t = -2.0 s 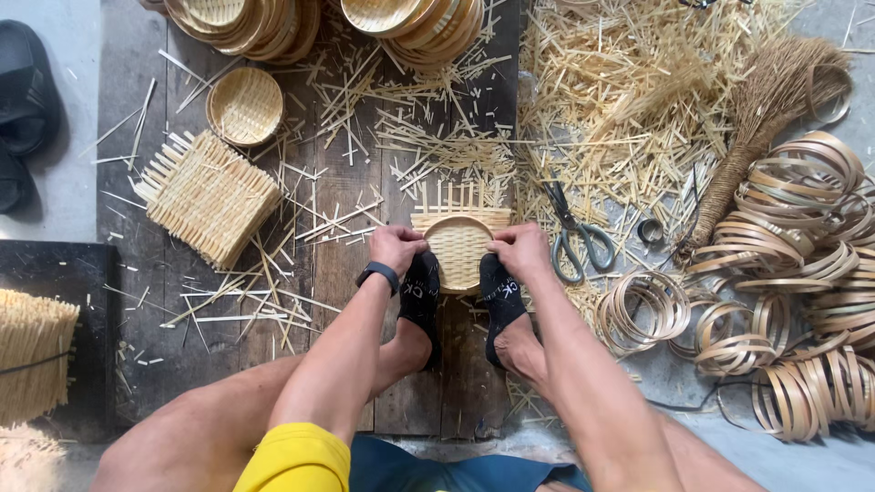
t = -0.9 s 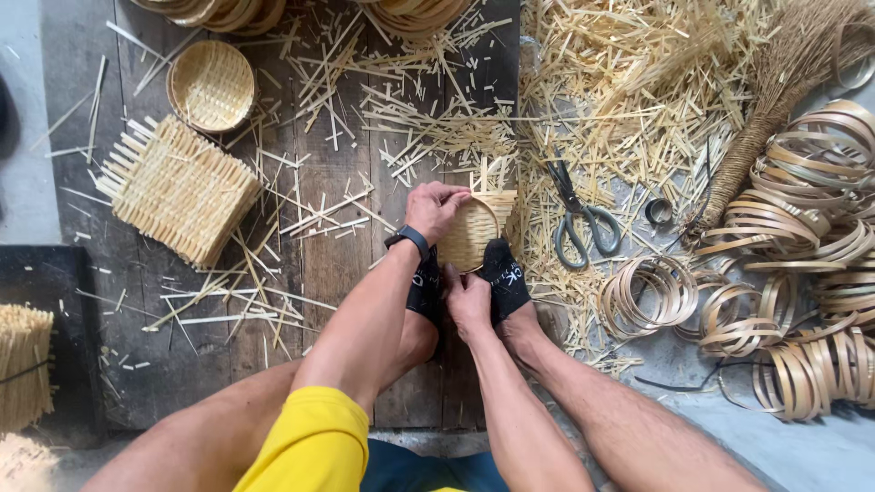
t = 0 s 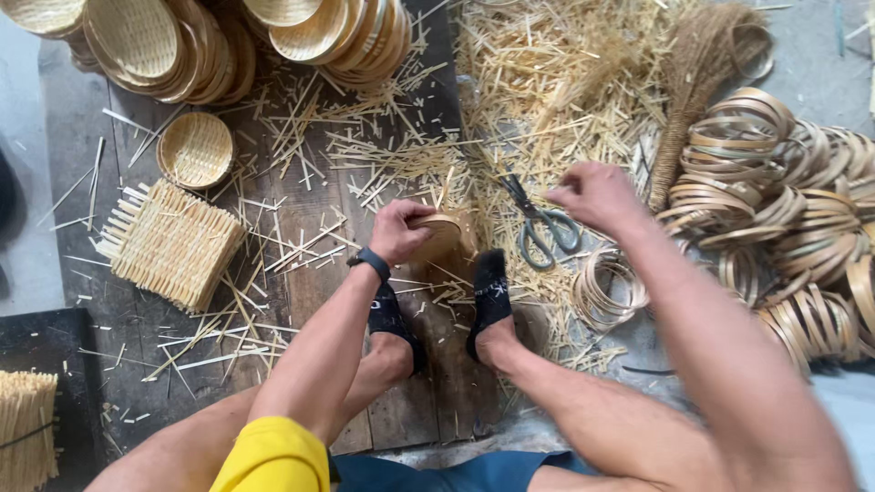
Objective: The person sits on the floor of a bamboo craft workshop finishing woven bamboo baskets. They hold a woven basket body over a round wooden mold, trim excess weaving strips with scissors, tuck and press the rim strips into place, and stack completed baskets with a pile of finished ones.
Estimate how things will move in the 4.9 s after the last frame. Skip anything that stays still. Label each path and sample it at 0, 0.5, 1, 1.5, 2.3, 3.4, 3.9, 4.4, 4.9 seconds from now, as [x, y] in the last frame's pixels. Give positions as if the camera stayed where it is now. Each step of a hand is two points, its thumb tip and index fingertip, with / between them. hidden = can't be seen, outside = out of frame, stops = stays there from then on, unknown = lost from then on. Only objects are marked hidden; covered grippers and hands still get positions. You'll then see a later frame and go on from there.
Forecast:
large metal scissors: [533, 219] [528, 220] [528, 239] [512, 266] [505, 252] [498, 239] stops
woven bamboo basket body: [435, 225] [428, 244] [435, 246] [436, 246] [432, 244] [436, 248] stops
left hand: [429, 228]/[430, 209] [441, 273]/[430, 238] [439, 273]/[457, 234] [449, 275]/[440, 240] [446, 278]/[444, 237] [424, 271]/[438, 234] [430, 278]/[443, 239] [436, 284]/[455, 255] [447, 277]/[441, 230]
right hand: [548, 198]/[566, 189] [542, 259]/[556, 230] [515, 268]/[522, 275] [499, 281]/[520, 290] [526, 256]/[534, 253] [503, 258]/[525, 237] [510, 256]/[525, 249] [512, 261]/[528, 252] [504, 260]/[522, 243]

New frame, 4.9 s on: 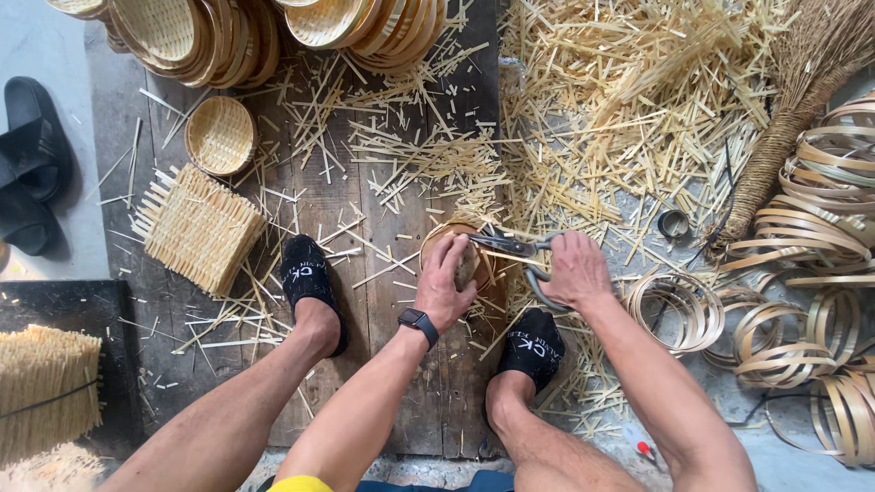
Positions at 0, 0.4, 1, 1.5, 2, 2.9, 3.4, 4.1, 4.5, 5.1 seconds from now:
large metal scissors: [526, 251] [525, 248] [579, 223] stops
round wooden mold: [459, 260] [457, 261] [468, 276] [476, 287] [469, 282] [477, 320] [479, 278] [519, 282] [491, 281] [466, 265]
woven bamboo basket body: [458, 256] [454, 258] [468, 276] [474, 287] [469, 282] [475, 300] [465, 257] [412, 206] outside outside
thin bamboo rim ring: hidden hidden hidden [470, 287] [467, 284] [476, 293] [469, 252] hidden hidden hidden
left hand: [469, 285]/[466, 235] [453, 288]/[472, 245] [458, 251]/[438, 223] [461, 257]/[453, 250] [446, 299]/[451, 295] [468, 292]/[471, 282] [463, 257]/[460, 241] [379, 160]/[395, 159] [446, 191]/[445, 224] [259, 236]/[223, 213]
right hand: [539, 268]/[561, 252] [542, 271]/[561, 254] [564, 255]/[595, 229] [503, 269]/[504, 270] [498, 292]/[499, 294] [494, 296]/[486, 285] [479, 295]/[495, 268] [545, 286]/[526, 275] [518, 281]/[495, 270] [499, 277]/[494, 264]

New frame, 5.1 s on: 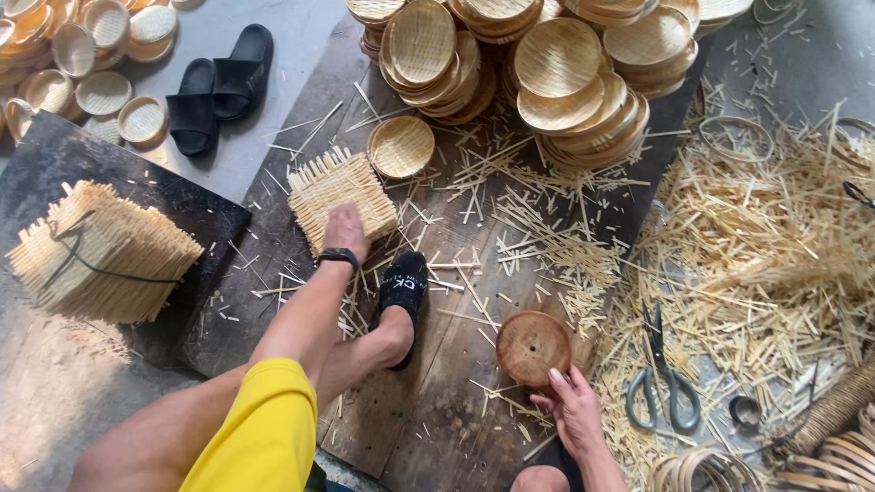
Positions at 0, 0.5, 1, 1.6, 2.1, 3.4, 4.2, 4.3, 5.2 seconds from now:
woven bamboo basket body: [340, 200] [343, 203] [377, 195] [527, 343] [526, 342] [547, 353] stops
thin bamboo rim ring: hidden hidden hidden hidden hidden outside [593, 307] [587, 327] [525, 343]
left hand: [367, 232]/[353, 200] [352, 239]/[352, 231] [391, 224]/[391, 225] [488, 333]/[474, 313] [484, 327]/[471, 303] [620, 465]/[610, 407] [531, 256]/[553, 275] [541, 263]/[548, 284] [497, 316]/[500, 308]
right hand: [556, 374]/[552, 360] [568, 377]/[556, 378] [597, 375]/[582, 366] [552, 366]/[556, 360] [624, 406]/[634, 401] [760, 467]/[760, 456] [696, 337]/[644, 334] [672, 336]/[633, 343] [562, 351]/[566, 343]

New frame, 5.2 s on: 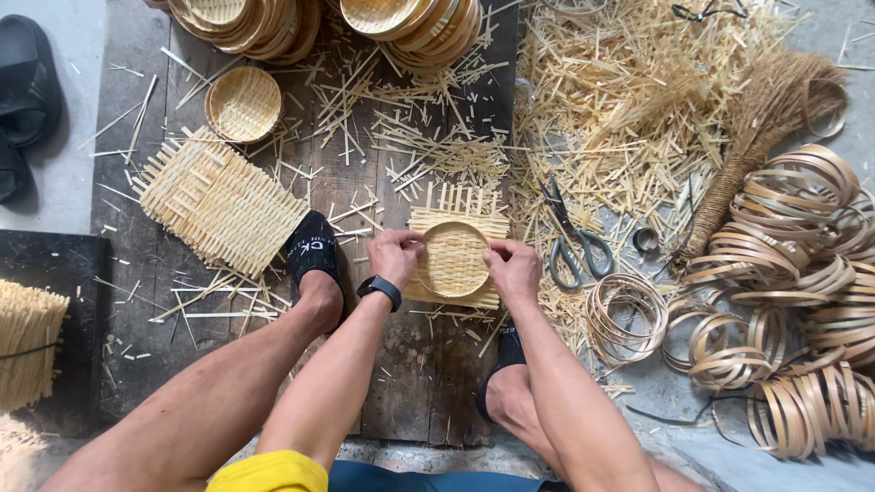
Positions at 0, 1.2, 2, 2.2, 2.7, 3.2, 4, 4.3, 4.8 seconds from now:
large metal scissors: [570, 234] [570, 234] [570, 234] [570, 234] [570, 234] [570, 234] [560, 234] [553, 241] [497, 298]
woven bamboo basket body: [457, 256] [454, 253] [464, 237] [463, 235] [465, 229] [461, 226] [474, 245] [481, 233] [469, 223]
left hand: [420, 246]/[420, 237] [420, 245]/[415, 242] [466, 221]/[469, 217] [467, 219]/[470, 215] [466, 213]/[465, 212] [459, 204]/[456, 212] [445, 294]/[450, 284] [453, 266]/[477, 227] [466, 257]/[454, 217]
right hand: [488, 254]/[490, 245] [487, 255]/[494, 248] [447, 287]/[444, 299] [447, 286]/[441, 297] [448, 283]/[445, 301] [478, 228]/[484, 248] [571, 275]/[584, 262] [557, 282]/[571, 265] [490, 301]/[496, 313]

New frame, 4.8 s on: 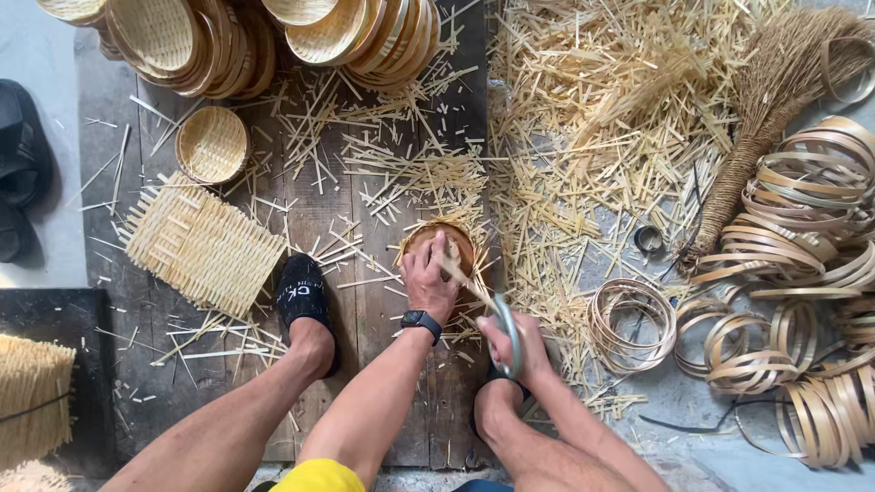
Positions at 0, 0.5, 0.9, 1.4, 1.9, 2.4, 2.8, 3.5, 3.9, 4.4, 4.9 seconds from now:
large metal scissors: [492, 312] [546, 323] [536, 297] [530, 269] [519, 263] [524, 259] [523, 261] [514, 259] [511, 259] [516, 262] [561, 237]
round wooden mold: [440, 253] [442, 255] [464, 264] [461, 267] [459, 271] [456, 268] [454, 265] [459, 269] [457, 271] [451, 269] [450, 274]
woven bamboo basket body: [440, 251] [442, 253] [462, 260] [459, 263] [459, 267] [456, 265] [453, 264] [458, 269] [456, 271] [451, 268] [449, 274]
left hand: [458, 271]/[440, 232] [465, 262]/[423, 241] [490, 280]/[450, 251] [475, 289]/[459, 245] [458, 292]/[475, 254] [452, 305]/[464, 265] [449, 298]/[468, 274] [453, 291]/[458, 250] [444, 282]/[472, 259] [453, 294]/[474, 273] [437, 239]/[426, 232]
right hand: [481, 319]/[490, 331] [533, 336]/[558, 330] [553, 305]/[562, 304] [543, 285]/[561, 274] [542, 275]/[551, 266] [553, 265]/[561, 268] [546, 271]/[559, 269] [532, 277]/[550, 265] [533, 275]/[547, 260] [544, 272]/[553, 269] [538, 270]/[563, 252]

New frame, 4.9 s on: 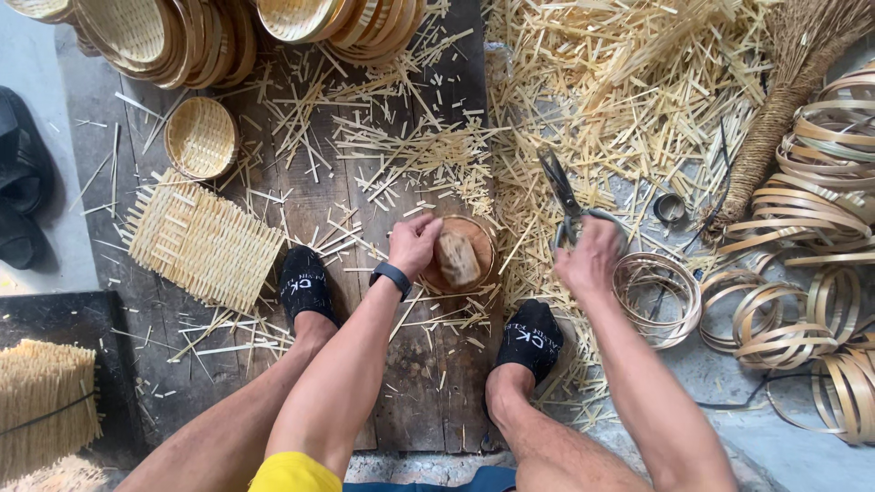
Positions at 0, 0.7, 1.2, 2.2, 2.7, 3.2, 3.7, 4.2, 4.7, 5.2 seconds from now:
round wooden mold: [458, 256] [463, 268] [474, 262] [507, 272] [508, 265] [469, 254] [477, 247] stops
woven bamboo basket body: [457, 256] [462, 274] [462, 256] [431, 267] outside stops
woven bamboo basket body: [217, 249] [217, 249] [217, 249] [217, 249] [217, 249] [217, 249] [195, 232] [441, 263] [437, 261] [428, 261]
thin bamboo rim ring: hidden [460, 276] [464, 256] hidden hidden hidden hidden hidden hidden hidden
left hand: [442, 220]/[431, 214] [436, 274]/[442, 275] [440, 270]/[442, 252] [434, 220]/[432, 232] [405, 131]/[422, 162] [375, 241]/[365, 213] [253, 240]/[249, 229] [463, 324]/[464, 297] [405, 264]/[395, 255] [379, 245]/[347, 229]
right hand: [551, 246]/[576, 226] [500, 283]/[495, 285] [502, 276]/[498, 272] [512, 292]/[504, 298] [510, 283]/[502, 288] [482, 262]/[475, 259] [508, 263]/[499, 264] [483, 257]/[487, 249] [473, 256]/[482, 242] [674, 278]/[698, 269]

